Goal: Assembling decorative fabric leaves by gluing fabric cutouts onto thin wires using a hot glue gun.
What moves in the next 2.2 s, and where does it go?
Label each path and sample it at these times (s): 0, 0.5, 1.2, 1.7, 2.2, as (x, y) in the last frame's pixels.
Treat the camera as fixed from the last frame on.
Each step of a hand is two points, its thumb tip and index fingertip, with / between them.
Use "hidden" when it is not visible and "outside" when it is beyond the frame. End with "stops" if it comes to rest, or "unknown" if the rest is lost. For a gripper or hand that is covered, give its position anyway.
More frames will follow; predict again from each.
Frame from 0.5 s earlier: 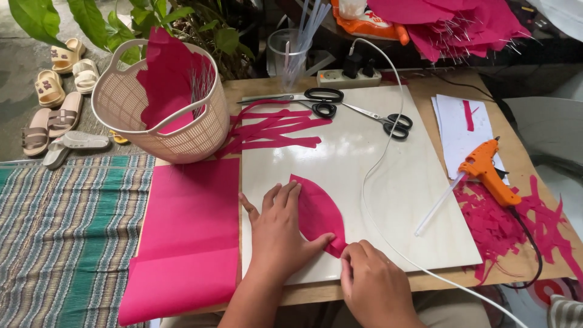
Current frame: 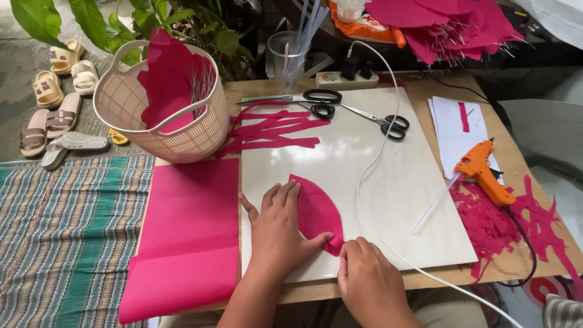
right hand: (348, 263)/(347, 259) (344, 264)/(348, 249) (340, 268)/(330, 245) (333, 243)/(320, 218) (330, 239)/(318, 209)

